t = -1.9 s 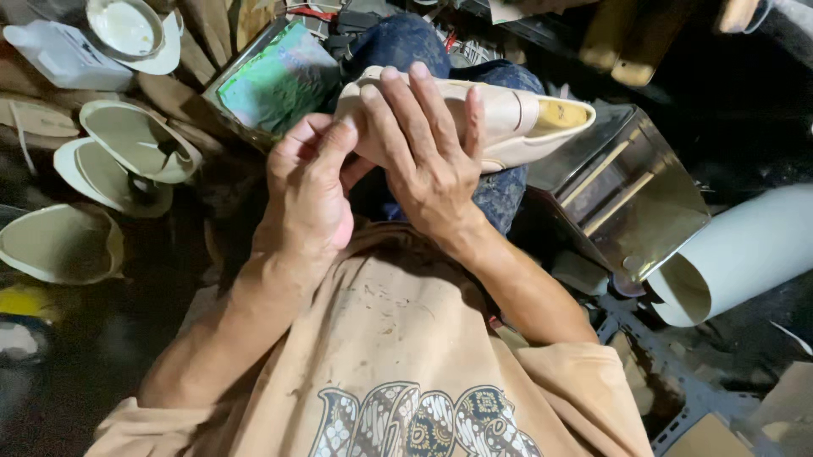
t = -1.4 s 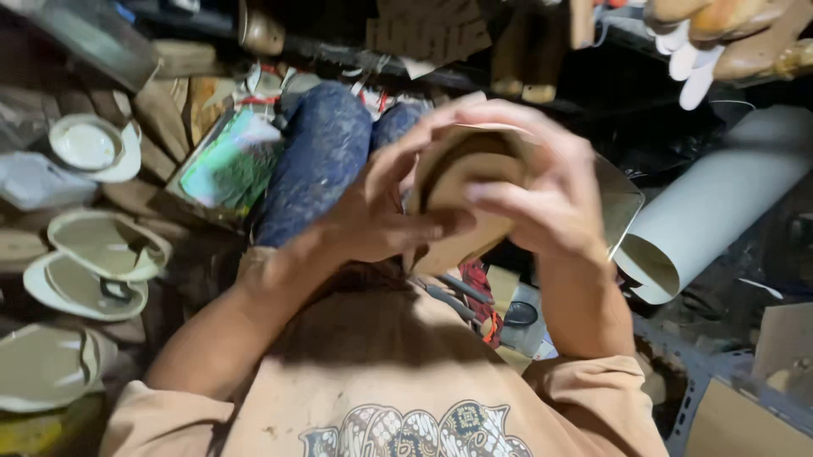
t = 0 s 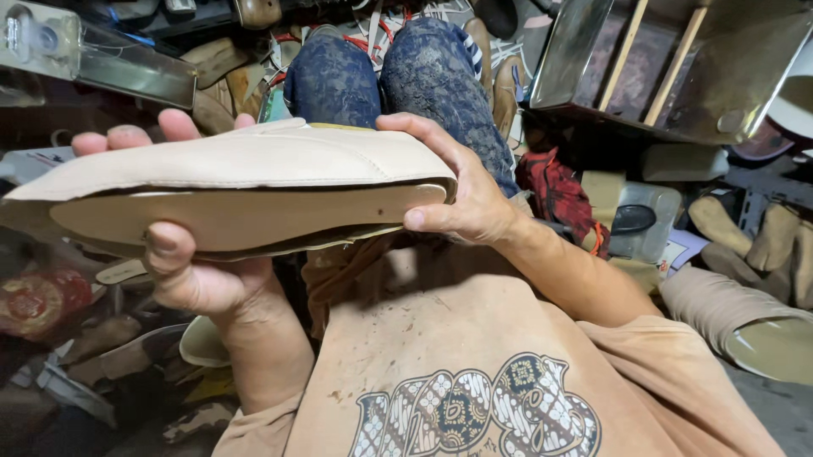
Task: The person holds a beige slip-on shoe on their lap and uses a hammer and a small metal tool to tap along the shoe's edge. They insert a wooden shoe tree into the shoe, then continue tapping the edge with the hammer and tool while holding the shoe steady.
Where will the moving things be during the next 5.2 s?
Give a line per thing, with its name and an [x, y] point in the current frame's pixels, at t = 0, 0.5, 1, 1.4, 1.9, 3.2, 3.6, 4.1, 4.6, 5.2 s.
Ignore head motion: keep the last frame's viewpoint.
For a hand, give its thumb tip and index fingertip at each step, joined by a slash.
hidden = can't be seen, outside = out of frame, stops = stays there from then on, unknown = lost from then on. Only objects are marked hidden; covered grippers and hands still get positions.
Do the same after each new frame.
beige slip-on shoe on a wooden last: [241, 190] [190, 204] [297, 167] [335, 199] [341, 203] [308, 176] [270, 179] [257, 173] [241, 183] [328, 210]
black-handled metal pincers: [451, 231] [451, 231] [513, 192] [453, 279] [479, 279] [446, 219] [414, 220] [405, 209] [411, 205] hidden
left hand: [163, 230]/[87, 153] [183, 229]/[87, 162] [349, 194]/[307, 134] [368, 253]/[382, 170] [369, 229]/[406, 191] [335, 193]/[339, 144] [299, 233]/[295, 141] [276, 245]/[290, 130] [265, 213]/[275, 133] [410, 269]/[319, 237]
right hand: [412, 225]/[387, 130] [479, 216]/[488, 171] [534, 235]/[504, 219] [482, 324]/[463, 295] [501, 338]/[501, 334] [443, 234]/[451, 226] [420, 252]/[430, 254] [410, 244]/[422, 245] [401, 238]/[424, 246] [542, 152]/[529, 112]

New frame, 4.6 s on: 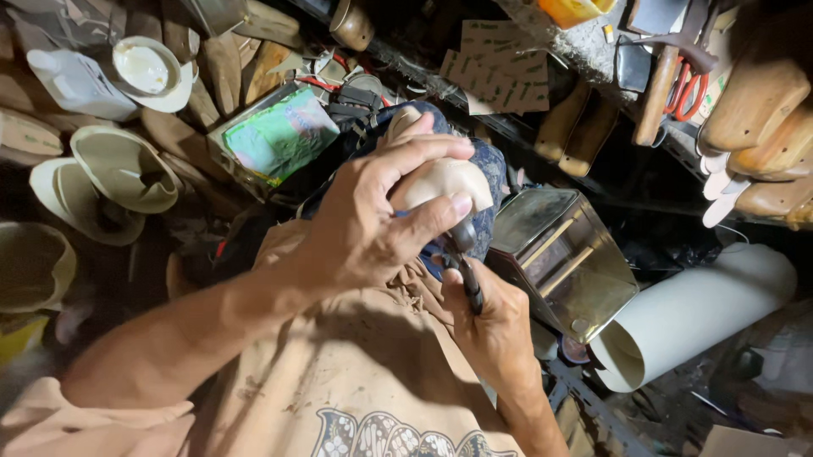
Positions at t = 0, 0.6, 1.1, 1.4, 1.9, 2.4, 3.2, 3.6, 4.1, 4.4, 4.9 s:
beige slip-on shoe on a wooden last: [432, 175] [426, 229] [424, 230] [434, 221] [464, 197] [480, 197] [474, 193] [459, 202] [447, 206] [447, 196] [456, 195]
black-handled metal pincers: [465, 264] hidden hidden hidden [443, 323] stops
hammer with wooden handle: [663, 76] [663, 76] [656, 109] [652, 127] [646, 153] [579, 150] [615, 228] [506, 259] [445, 291] [449, 303] [449, 303]
left hand: [463, 211]/[472, 162] [443, 312]/[443, 248] [424, 314]/[450, 300] [440, 310]/[457, 283] [487, 190]/[476, 134] [495, 201]/[486, 143] [489, 185]/[483, 133] [469, 185]/[481, 137] [468, 183]/[470, 133] [469, 160]/[465, 120] [472, 165]/[461, 130]
right hand: [454, 284]/[451, 299] [531, 281]/[537, 251] unknown

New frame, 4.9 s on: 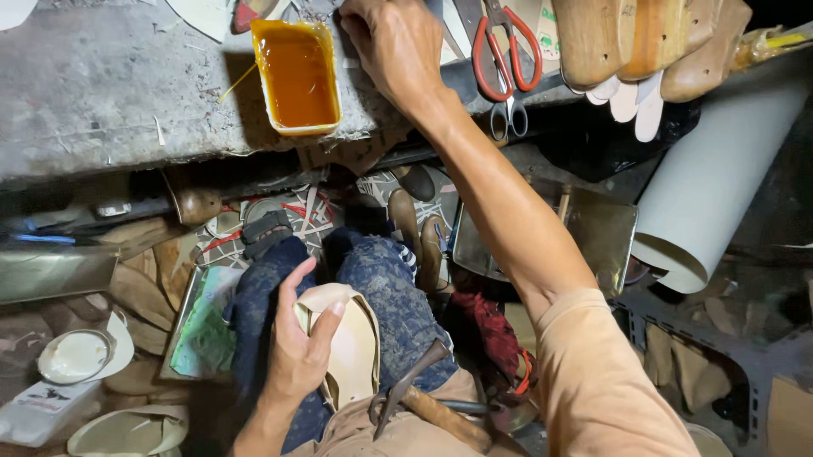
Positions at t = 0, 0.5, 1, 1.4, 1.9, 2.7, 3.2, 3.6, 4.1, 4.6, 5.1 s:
beige slip-on shoe on a wooden last: [346, 345] [344, 346] [340, 351] [329, 355] [336, 356] [345, 355] [338, 365] [348, 349] [289, 450] [326, 360] [319, 377]
black-handled metal pincers: [451, 406] [451, 406] [451, 406] [451, 406] [451, 406] [451, 406] [451, 406] [451, 406] [451, 406] [415, 403] [437, 384]
hammer with wooden handle: [429, 404] [429, 404] [429, 404] [429, 404] [429, 404] [468, 357] [416, 311] [429, 326] [464, 92] hidden hidden
small metal nail: hidden hidden [349, 310] [341, 324] [340, 330] [342, 315] [336, 329] hidden hidden hidden hidden
left hand: [338, 311]/[314, 270] [337, 313]/[312, 269] [343, 334]/[318, 273] [346, 352]/[315, 276] [345, 344]/[322, 276] [343, 345]/[342, 293] [337, 372]/[340, 298] [346, 340]/[343, 287] outside/[267, 422] [285, 437]/[243, 410] [305, 432]/[279, 405]

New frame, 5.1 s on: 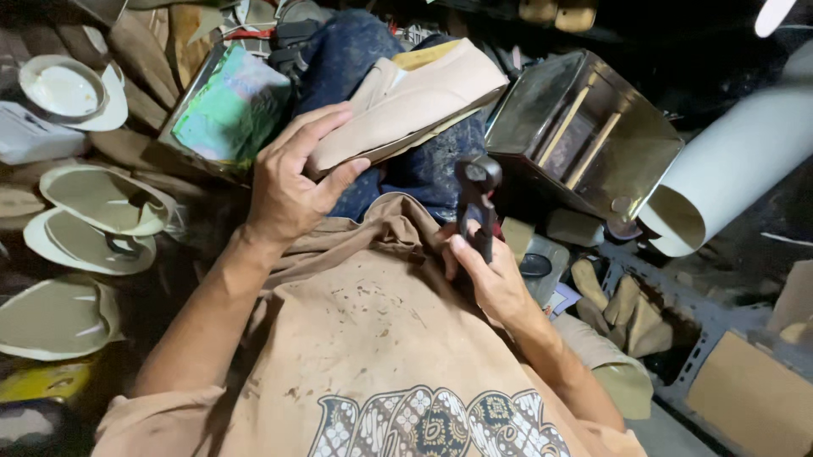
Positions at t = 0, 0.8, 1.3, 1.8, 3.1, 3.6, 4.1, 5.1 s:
beige slip-on shoe on a wooden last: [406, 108] [403, 147] [400, 138] [388, 109] [415, 91] [415, 90] [408, 94] [403, 90]
black-handled metal pincers: [478, 209] [448, 241] [435, 228] [427, 188] [420, 176] [411, 127] [399, 135] [467, 171]
left hand: [370, 165]/[352, 125] [333, 208]/[373, 186] [368, 198]/[364, 159] [358, 157]/[348, 118] [393, 130]/[373, 88] [374, 113]/[368, 76] [363, 127]/[366, 78] [416, 136]/[425, 74]
right hand: [454, 250]/[438, 248] [456, 278]/[448, 252] [440, 274]/[438, 264] [447, 246]/[435, 212] [430, 202]/[426, 193] [433, 183]/[438, 145] [427, 177]/[422, 141] [469, 211]/[463, 185]

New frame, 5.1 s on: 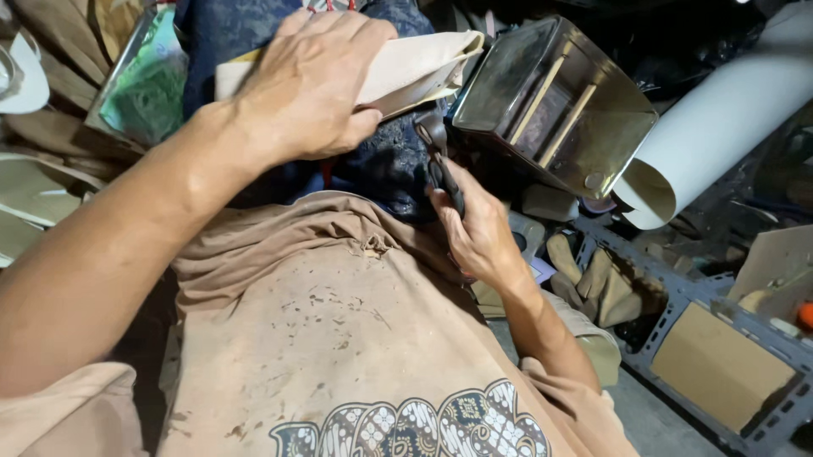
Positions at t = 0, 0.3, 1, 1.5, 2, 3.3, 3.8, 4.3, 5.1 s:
beige slip-on shoe on a wooden last: [362, 74] [345, 102] [344, 100] [350, 92] [352, 109] [354, 92] [354, 81] [358, 90] [351, 89]
black-handled metal pincers: [440, 163] [447, 159] [442, 149] [431, 132] [435, 131] [424, 128] [429, 148] [439, 142] [415, 114]
left hand: [380, 126]/[385, 54] [392, 126]/[394, 73] [385, 130]/[384, 76] [390, 120]/[396, 48] [383, 123]/[387, 78] [377, 109]/[396, 51] [418, 111]/[400, 57] [400, 87]/[382, 49] [379, 117]/[406, 58]
right hand: [444, 206]/[436, 177] [455, 200]/[451, 153] [465, 206]/[442, 168] [440, 167]/[437, 188] [456, 190]/[431, 175] [423, 161]/[417, 166] [431, 171]/[432, 180] [441, 190]/[460, 127] [428, 163]/[439, 121]

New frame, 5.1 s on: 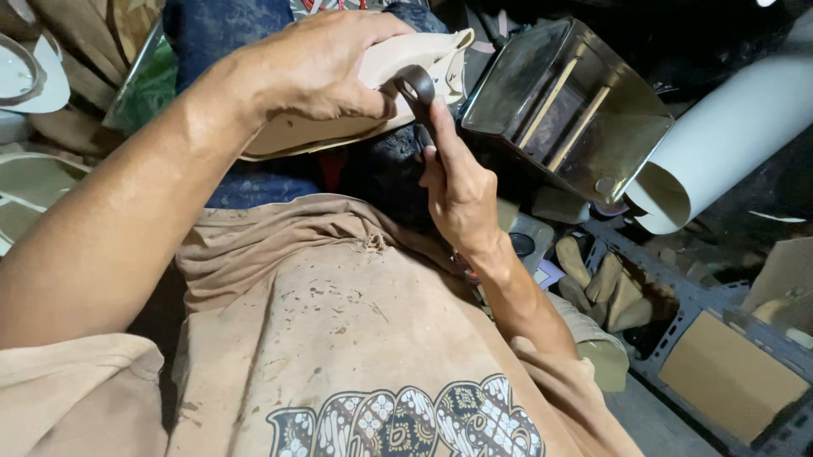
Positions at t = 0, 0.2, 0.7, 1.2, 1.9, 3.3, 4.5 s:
beige slip-on shoe on a wooden last: [362, 91] [361, 97] [387, 168] [294, 120] [328, 117] [334, 125] [340, 123]
black-handled metal pincers: [423, 117] [432, 131] [520, 138] [492, 178] [477, 170] stops
left hand: [388, 119]/[416, 62] [395, 123]/[402, 67] [361, 259]/[367, 244] [235, 177]/[148, 37] [254, 91]/[350, 74] [256, 92]/[355, 73] [266, 87]/[359, 72]
right hand: [435, 164]/[446, 124] [448, 168]/[465, 127] [481, 160]/[481, 156] [452, 229]/[450, 214] [478, 174]/[456, 177] stops

